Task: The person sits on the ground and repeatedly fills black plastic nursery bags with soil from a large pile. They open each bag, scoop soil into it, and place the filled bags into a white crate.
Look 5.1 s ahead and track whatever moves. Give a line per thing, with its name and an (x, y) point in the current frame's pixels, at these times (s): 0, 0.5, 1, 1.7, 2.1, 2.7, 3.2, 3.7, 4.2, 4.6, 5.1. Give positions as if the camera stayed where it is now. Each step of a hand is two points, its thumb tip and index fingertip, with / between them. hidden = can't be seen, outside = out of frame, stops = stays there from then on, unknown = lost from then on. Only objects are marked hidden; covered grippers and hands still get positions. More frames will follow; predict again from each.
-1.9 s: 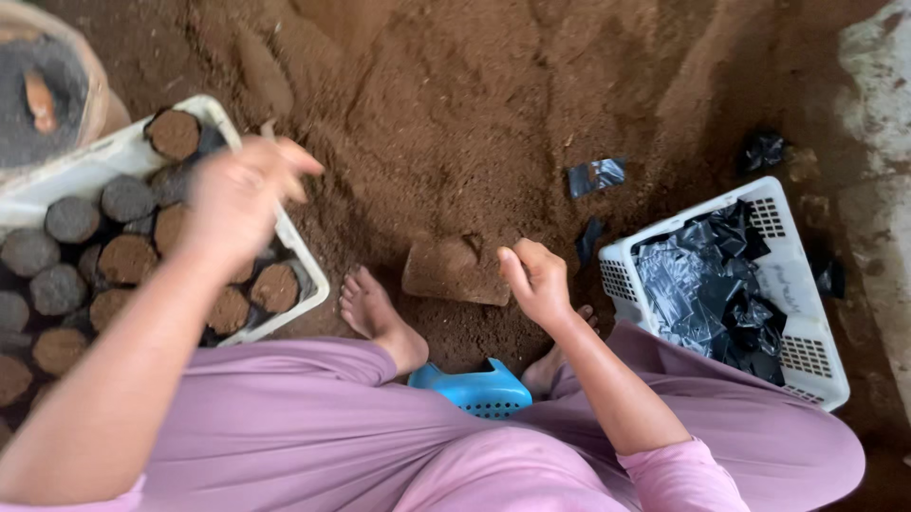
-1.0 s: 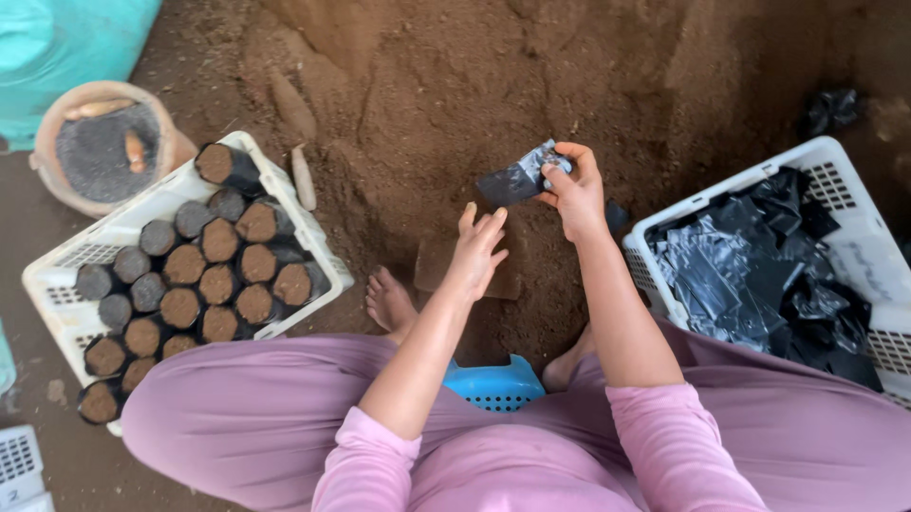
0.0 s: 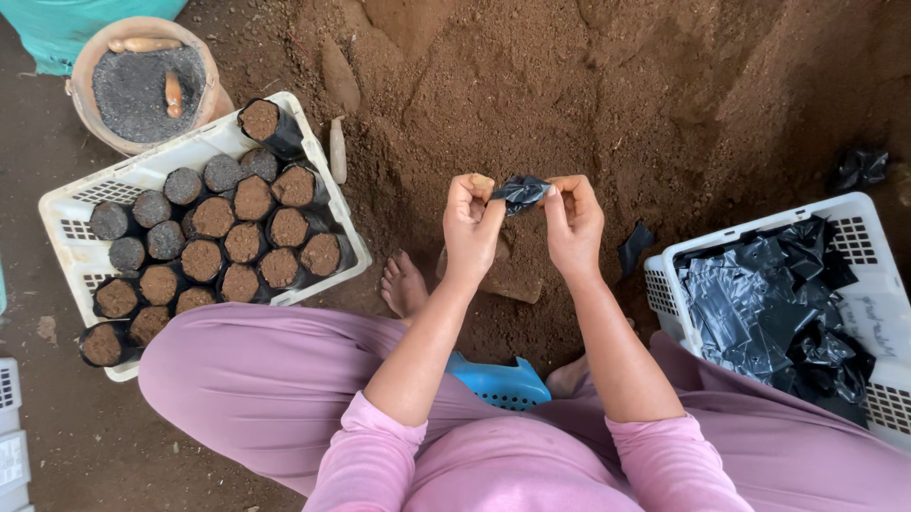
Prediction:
black plastic nursery bag: (521, 193) (520, 194) (508, 198) (500, 200) (513, 199) (514, 200) (522, 201) (519, 236) (568, 236) (575, 203) (532, 192)
left hand: (505, 197)/(492, 189) (516, 209)/(490, 187) (497, 199)/(471, 191) (489, 198)/(477, 196) (500, 205)/(481, 188) (491, 204)/(474, 186) (499, 211)/(486, 207) (498, 228)/(500, 213) (531, 232)/(532, 223) (531, 224)/(553, 211) (496, 211)/(512, 197)
right hand: (545, 190)/(547, 191) (536, 203)/(552, 203) (531, 203)/(547, 196) (524, 214)/(536, 205) (525, 207)/(550, 190) (532, 206)/(554, 197) (541, 208)/(551, 210) (548, 237)/(551, 242) (604, 268)/(588, 282) (611, 243)/(580, 228) (611, 201)/(582, 186)

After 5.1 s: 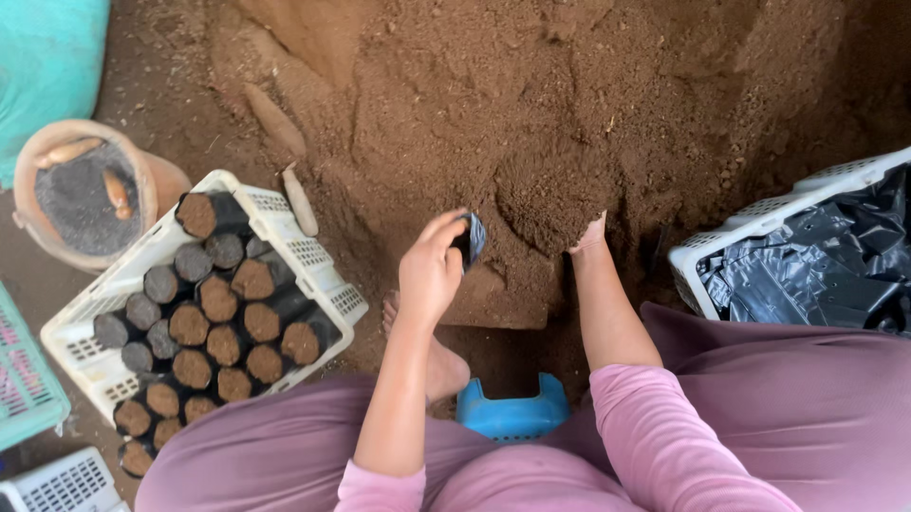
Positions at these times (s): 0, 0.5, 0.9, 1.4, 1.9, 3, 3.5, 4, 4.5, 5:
black plastic nursery bag: (470, 239) (485, 242) (492, 238) (467, 271) (460, 269) (489, 273) (487, 264) (482, 259) (465, 271) (470, 245)
left hand: (449, 248)/(464, 227) (462, 230)/(470, 193) (487, 235)/(481, 210) (447, 240)/(460, 239) (451, 254)/(470, 240) (477, 273)/(486, 266) (473, 262)/(490, 252) (472, 265)/(471, 250) (465, 264)/(483, 240) (434, 219)/(453, 212)
right hand: (598, 176)/(563, 164) (546, 163)/(504, 166) (509, 235)/(499, 184) (492, 274)/(487, 266) (481, 278)/(490, 268) (544, 221)/(558, 214) (546, 174)/(525, 188) (479, 215)/(483, 223) (482, 273)/(476, 263) (475, 262)/(492, 249)

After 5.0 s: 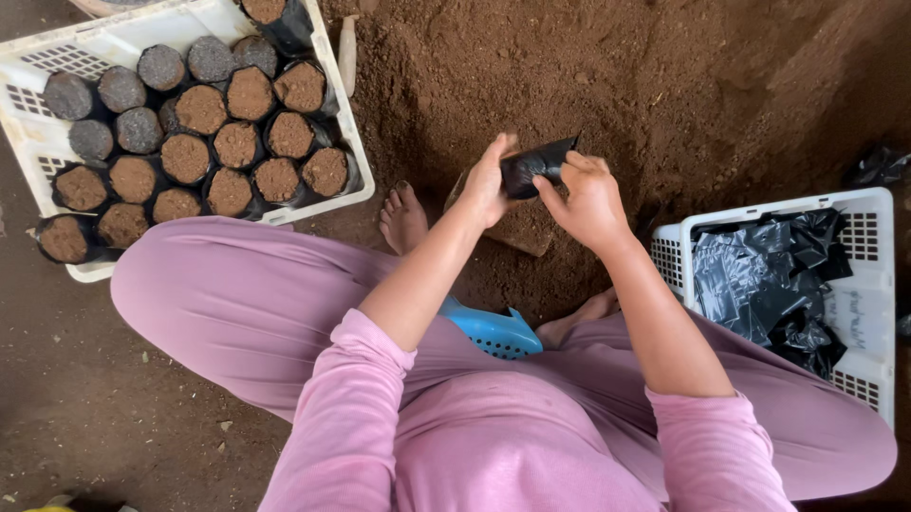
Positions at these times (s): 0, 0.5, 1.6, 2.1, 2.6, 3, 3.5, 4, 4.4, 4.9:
black plastic nursery bag: (537, 168) (563, 175) (583, 201) (530, 190) (555, 211) (555, 211) (548, 207) (549, 200) (542, 195) (545, 191)
left hand: (500, 137)/(513, 142) (497, 129)/(556, 142) (518, 148)/(579, 163) (463, 116)/(479, 118) (565, 112)/(535, 120) (587, 171)/(572, 169) (535, 200)/(541, 198) (538, 207)/(539, 186) (530, 202)/(528, 189) (527, 198)/(539, 177)
right hand: (540, 183)/(561, 176) (569, 180)/(564, 170) (604, 194)/(598, 196) (526, 209)/(541, 200) (585, 145)/(592, 142) (652, 158)/(638, 152) (649, 143)/(626, 138) (620, 138)/(602, 152) (551, 222)/(551, 193) (567, 184)/(584, 191)

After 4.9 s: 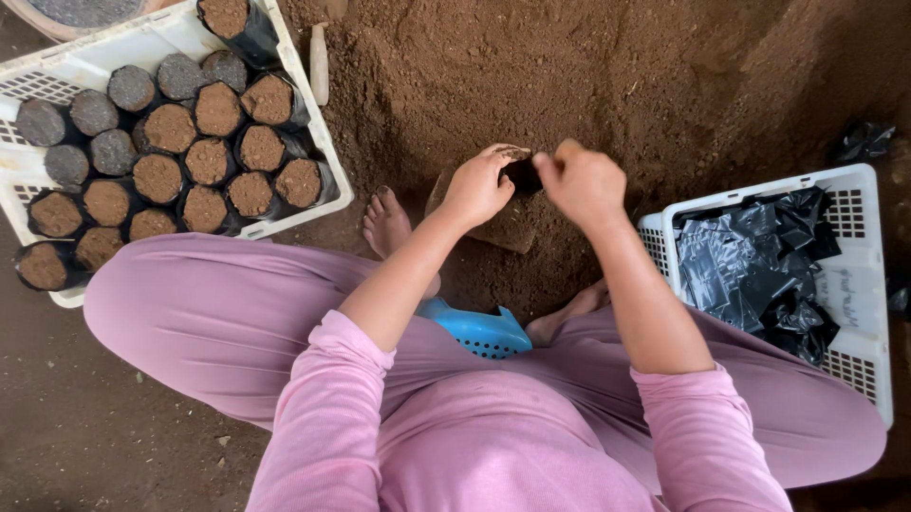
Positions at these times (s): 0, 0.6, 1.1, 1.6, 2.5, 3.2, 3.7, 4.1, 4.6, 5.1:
left hand: (504, 182)/(515, 160) (497, 181)/(514, 157) (507, 177)/(519, 162) (503, 180)/(516, 164) (498, 185)/(512, 165) (516, 197)/(514, 227) (516, 200)/(527, 215) (516, 206)/(525, 222) (507, 167)/(496, 174) (507, 160)/(497, 172)
right hand: (543, 166)/(561, 171) (529, 127)/(544, 115) (582, 118)/(576, 126) (553, 154)/(552, 144) (520, 216)/(515, 196) (535, 218)/(528, 193) (541, 209)/(532, 192) (537, 211)/(536, 211) (536, 176)/(551, 186) (555, 161)/(561, 179)

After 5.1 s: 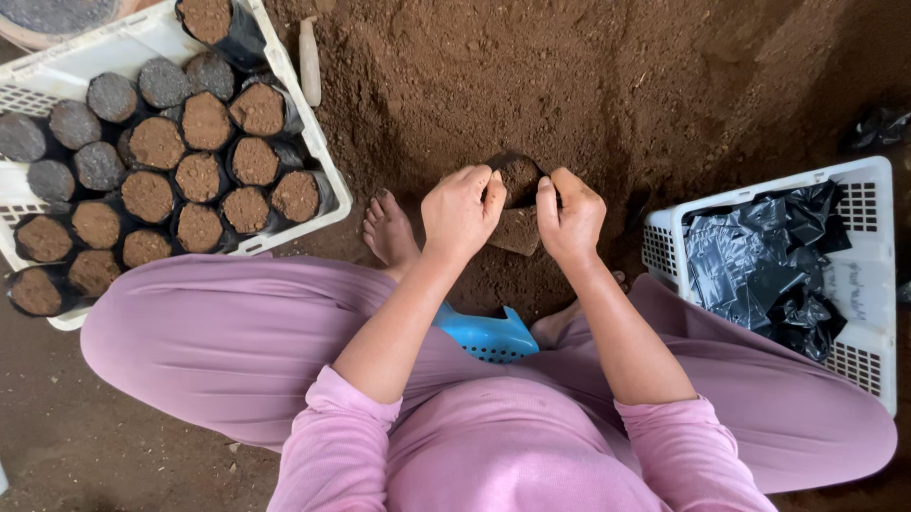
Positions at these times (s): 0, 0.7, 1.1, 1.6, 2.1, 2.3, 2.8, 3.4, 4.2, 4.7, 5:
black plastic nursery bag: (515, 182) (512, 192) (521, 190) (517, 189) (515, 195) (514, 190) (514, 198) (519, 202) (519, 202) (514, 222) (503, 216)
left hand: (494, 178)/(484, 189) (475, 146)/(464, 151) (517, 200)/(522, 184) (486, 184)/(484, 152) (503, 184)/(481, 188) (498, 184)/(486, 184) (490, 188)/(478, 196) (461, 170)/(463, 177) (461, 175)/(464, 174) (509, 221)/(520, 183) (507, 222)/(519, 179)
right hand: (545, 178)/(552, 195) (511, 136)/(547, 122) (602, 106)/(585, 122) (557, 119)/(555, 124) (542, 173)/(541, 178) (535, 185)/(547, 192) (538, 184)/(545, 197) (566, 184)/(578, 180) (523, 172)/(516, 154) (569, 167)/(572, 144) (566, 184)/(567, 165)

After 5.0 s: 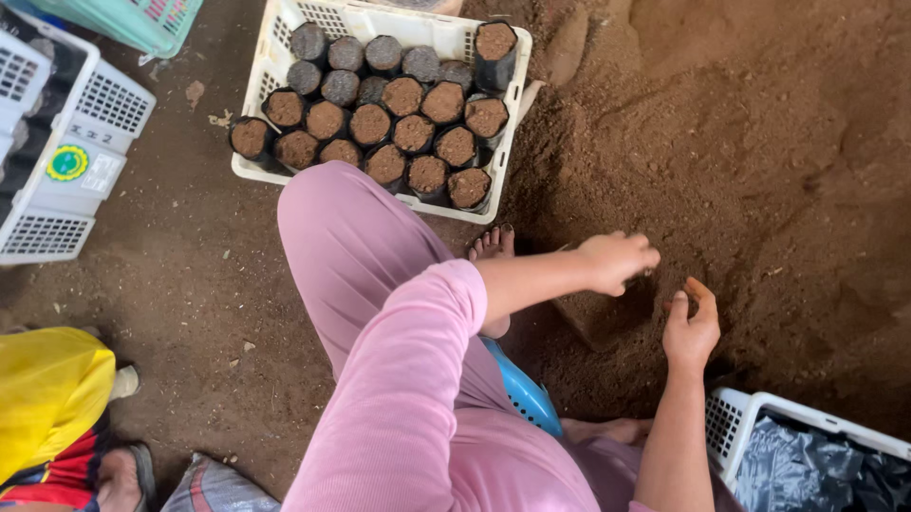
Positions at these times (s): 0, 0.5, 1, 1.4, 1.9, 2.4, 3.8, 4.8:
black plastic nursery bag: (636, 279) (408, 29) (354, 65) (355, 78) (359, 86) (435, 77) stops
black plastic nursery bag: hidden hidden hidden hidden hidden hidden (810, 334) (763, 291)
left hand: (616, 294)/(648, 267) (420, 50)/(409, 6) (379, 100)/(368, 64) (383, 78)/(368, 71) (386, 84)/(368, 86) (471, 32)/(472, 9) (744, 327)/(746, 280) (726, 281)/(723, 269)
right hand: (681, 297)/(689, 283) (690, 306)/(693, 297) (678, 301)/(679, 295) (676, 303)/(677, 297) (660, 292)/(662, 285) (697, 297)/(697, 305) (805, 324)/(812, 322) (785, 325)/(785, 330)

